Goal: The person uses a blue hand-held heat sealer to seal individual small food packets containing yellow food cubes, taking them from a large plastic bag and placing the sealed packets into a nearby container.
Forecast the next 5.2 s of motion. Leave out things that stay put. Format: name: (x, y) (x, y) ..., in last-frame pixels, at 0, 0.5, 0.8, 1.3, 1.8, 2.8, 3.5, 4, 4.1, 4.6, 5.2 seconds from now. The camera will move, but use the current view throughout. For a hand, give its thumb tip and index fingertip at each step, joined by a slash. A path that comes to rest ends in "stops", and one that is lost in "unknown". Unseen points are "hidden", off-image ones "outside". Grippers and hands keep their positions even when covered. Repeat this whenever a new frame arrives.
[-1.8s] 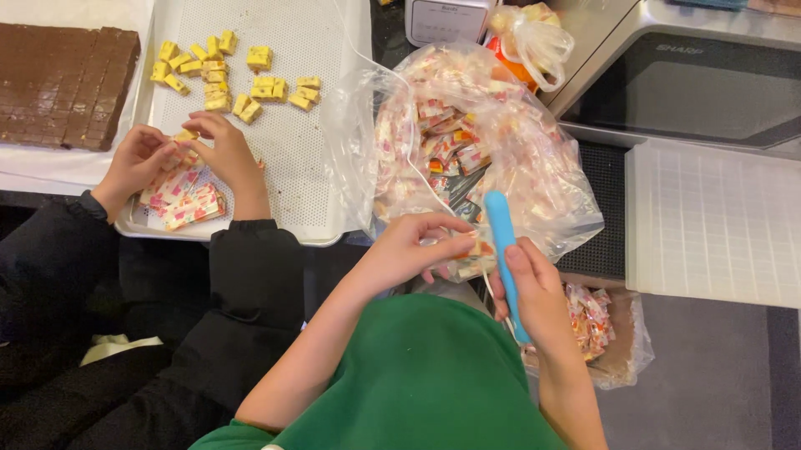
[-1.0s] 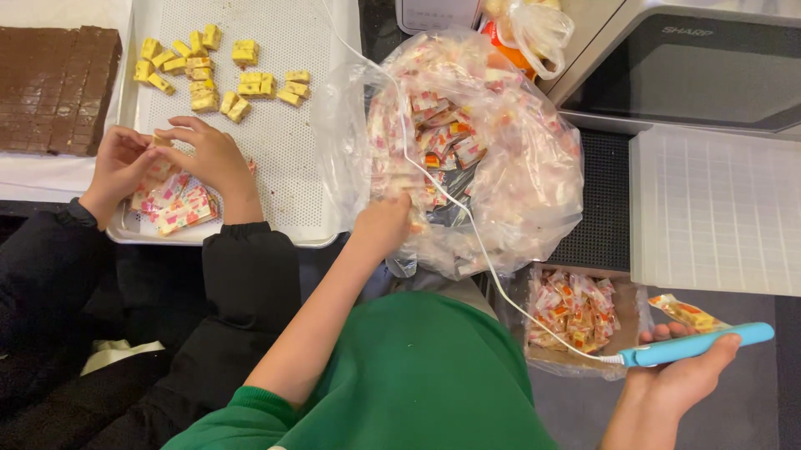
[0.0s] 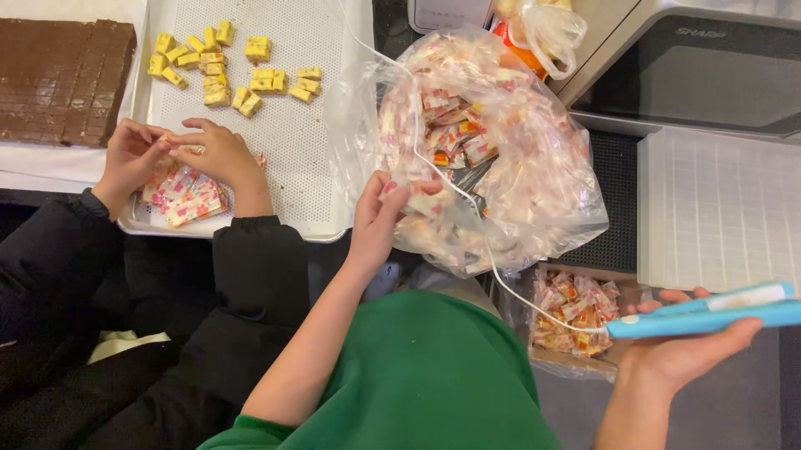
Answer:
blue hand-held heat sealer: (703, 318) (528, 249) (501, 255) (490, 261) (471, 266) (471, 266) (492, 261) (721, 331) (743, 352) (725, 351) (717, 348)
small patterned packet with yellow cube: (413, 198) (454, 211) (441, 223) (435, 227) (416, 235) (414, 239) (449, 234) (727, 296) (761, 317) (735, 318) (725, 317)
left hand: (408, 189)/(389, 201) (456, 229)/(436, 183) (455, 236)/(443, 188) (441, 222)/(438, 196) (435, 231)/(432, 207) (436, 234)/(431, 208) (468, 233)/(464, 206) (440, 158)/(442, 153) (442, 169)/(437, 163) (427, 203)/(436, 188) (432, 216)/(435, 193)
right hand: (752, 329)/(694, 297) (543, 241)/(508, 228) (511, 243)/(479, 234) (499, 247)/(469, 242) (475, 247)/(452, 251) (470, 244)/(452, 253) (494, 240)/(479, 250) (757, 338)/(713, 322) (796, 365)/(744, 347) (767, 361)/(724, 338) (757, 360)/(716, 335)

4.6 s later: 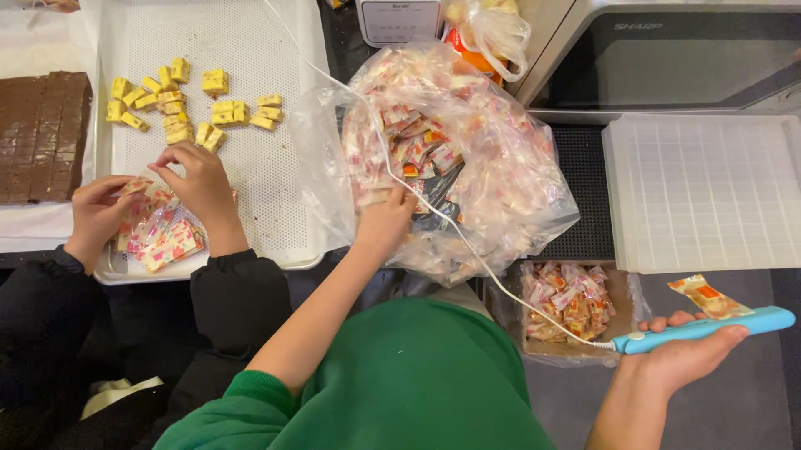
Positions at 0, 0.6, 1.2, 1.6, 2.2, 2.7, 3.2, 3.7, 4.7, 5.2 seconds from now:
blue hand-held heat sealer: (703, 331) (695, 329) (686, 332) (676, 345) (672, 344) (491, 255) (469, 270) (474, 276) (699, 347) (687, 348)
small patterned packet with yellow cube: (708, 297) (700, 297) (688, 303) (670, 316) hidden hidden hidden hidden hidden hidden
small patterned packet with yellow cube: hidden (401, 223) (374, 193) (391, 199) (396, 187) (424, 230) (418, 254) (434, 265) (699, 317) (686, 319)
left hand: (402, 215)/(409, 199) (405, 231)/(404, 209) (371, 200)/(354, 175) (384, 197)/(359, 169) (392, 188)/(399, 200) (436, 237)/(434, 251) (439, 259)/(431, 280) (445, 257)/(446, 274) (414, 202)/(404, 207) (410, 210)/(399, 199)
right hand: (742, 337)/(701, 318) (733, 337)/(693, 316) (721, 336)/(676, 323) (712, 355)/(661, 335) (707, 357)/(655, 332) (502, 237)/(468, 240) (462, 252)/(446, 263) (469, 257)/(455, 268) (742, 356)/(696, 332) (728, 359)/(685, 335)

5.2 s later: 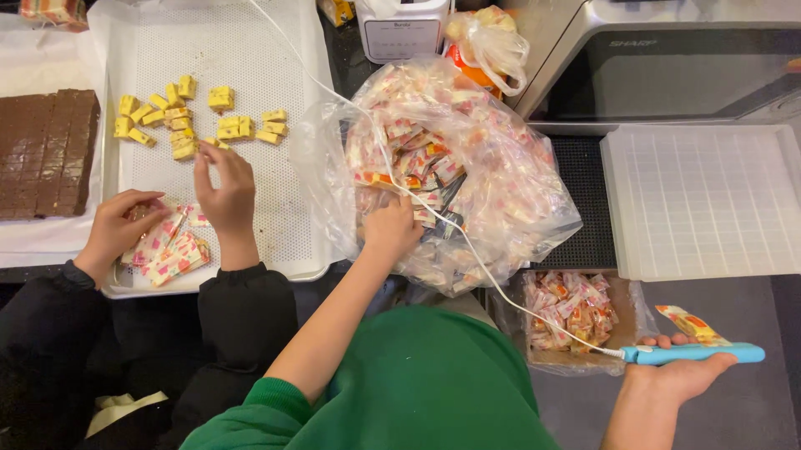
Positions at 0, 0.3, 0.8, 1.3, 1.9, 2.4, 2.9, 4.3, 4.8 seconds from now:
blue hand-held heat sealer: (693, 355) (687, 355) (689, 339) (629, 283) (482, 256) (492, 249) (470, 269) (457, 275) (457, 274)
small patterned packet with yellow cube: hidden hidden hidden hidden (415, 244) (428, 259) (413, 261) (396, 264) (402, 261)
left hand: (413, 220)/(403, 209) (401, 207)/(398, 198) (414, 214)/(409, 206) (392, 212)/(389, 212) (420, 229)/(407, 212) (425, 265)/(417, 232) (408, 254)/(399, 227) (414, 264)/(389, 230) (420, 264)/(396, 229)
right hand: (734, 365)/(691, 342) (724, 361)/(682, 344) (726, 347)/(673, 328) (658, 278)/(608, 266) (461, 254)/(456, 234) (445, 264)/(464, 227) (475, 255)/(448, 247) (452, 258)/(436, 262) (453, 257)/(439, 263)

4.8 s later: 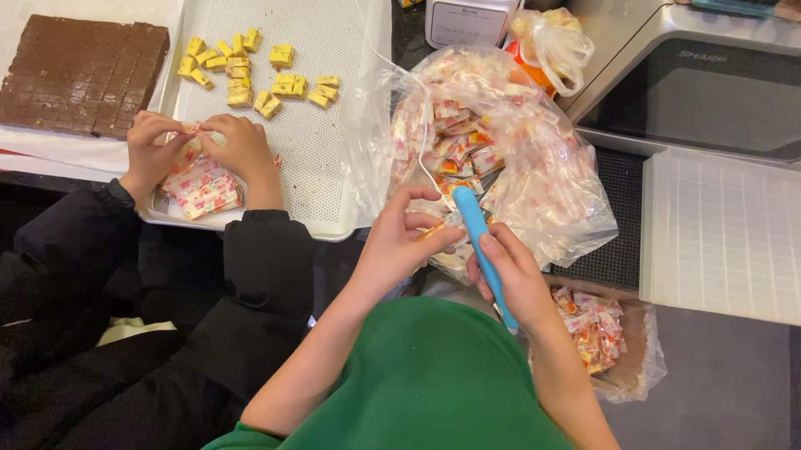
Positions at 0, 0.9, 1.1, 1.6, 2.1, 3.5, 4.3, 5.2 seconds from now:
blue hand-held heat sealer: (484, 256) (494, 254) (504, 252) (511, 254) (518, 265) (561, 276) (538, 255) (569, 299)
small patterned packet with yellow cube: (436, 230) (449, 238) (461, 231) (467, 232) (433, 224) (402, 229) (645, 370) hidden
left hand: (453, 235)/(435, 198) (466, 239)/(457, 205) (466, 240)/(450, 201) (436, 234)/(428, 204) (406, 238)/(403, 206) (410, 203)/(381, 241) (630, 338)/(657, 287) (474, 181)/(460, 176)
right hand: (484, 238)/(467, 244) (493, 235)/(478, 240) (505, 231)/(489, 235) (520, 231)/(500, 231) (540, 240)/(486, 241) (583, 256)/(533, 257) (556, 271)/(515, 266) (592, 285)/(552, 276)

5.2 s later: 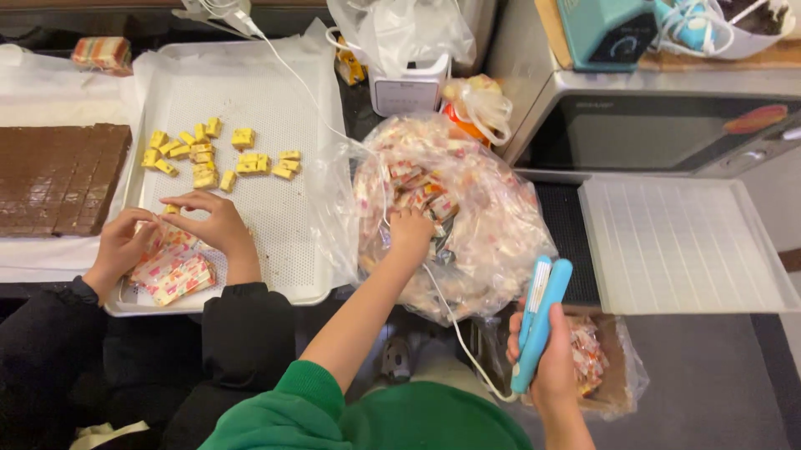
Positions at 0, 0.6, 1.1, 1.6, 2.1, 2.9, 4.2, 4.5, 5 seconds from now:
blue hand-held heat sealer: (537, 323) (486, 255) (467, 268) (524, 272) (543, 273) (507, 323) (494, 329) (502, 320) (517, 304)
small patterned packet with yellow cube: hidden (430, 243) (424, 267) (443, 274) (482, 293) (458, 314) (451, 322) (462, 323) (471, 298)
left hand: (435, 225)/(423, 223) (430, 255)/(435, 213) (434, 256)/(426, 284) (444, 259)/(433, 292) (499, 299)/(483, 268) (464, 315)/(436, 282) (457, 318)/(426, 287) (478, 318)/(449, 285) (454, 311)/(431, 278)
right hand: (554, 306)/(519, 303) (463, 267)/(466, 241) (433, 294)/(439, 260) (491, 289)/(498, 256) (507, 288)/(515, 258) (506, 310)/(489, 317) (481, 309)/(468, 319) (490, 299)/(476, 309) (512, 281)/(499, 290)

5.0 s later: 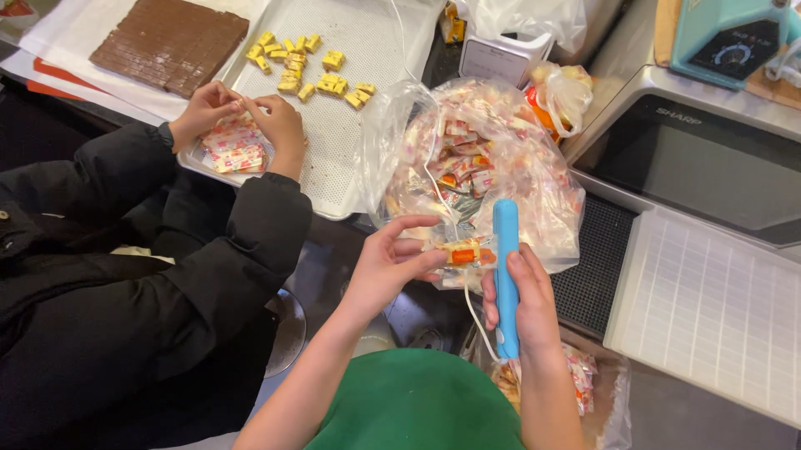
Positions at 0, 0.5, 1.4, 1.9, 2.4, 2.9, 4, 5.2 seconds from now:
blue hand-held heat sealer: (507, 279) (506, 275) (531, 271) (519, 283) (500, 279) (507, 292) (549, 264) (520, 278)
small patterned packet with yellow cube: (466, 255) (467, 249) (452, 226) (450, 235) (633, 354) hidden hidden hidden
small patterned packet with yellow cube: hidden hidden hidden hidden hidden hidden (477, 241) (448, 262)
left hand: (444, 256)/(438, 223) (441, 244)/(437, 219) (454, 239)/(451, 207) (457, 247)/(460, 202) (592, 341)/(609, 270) (446, 206)/(449, 209) (483, 247)/(475, 220) (481, 269)/(481, 251)
right hand: (510, 256)/(496, 261) (513, 252)/(496, 258) (552, 252)/(506, 248) (535, 261)/(496, 262) (539, 279)/(502, 276) (525, 277)/(494, 273) (504, 257)/(529, 238) (476, 291)/(509, 249)

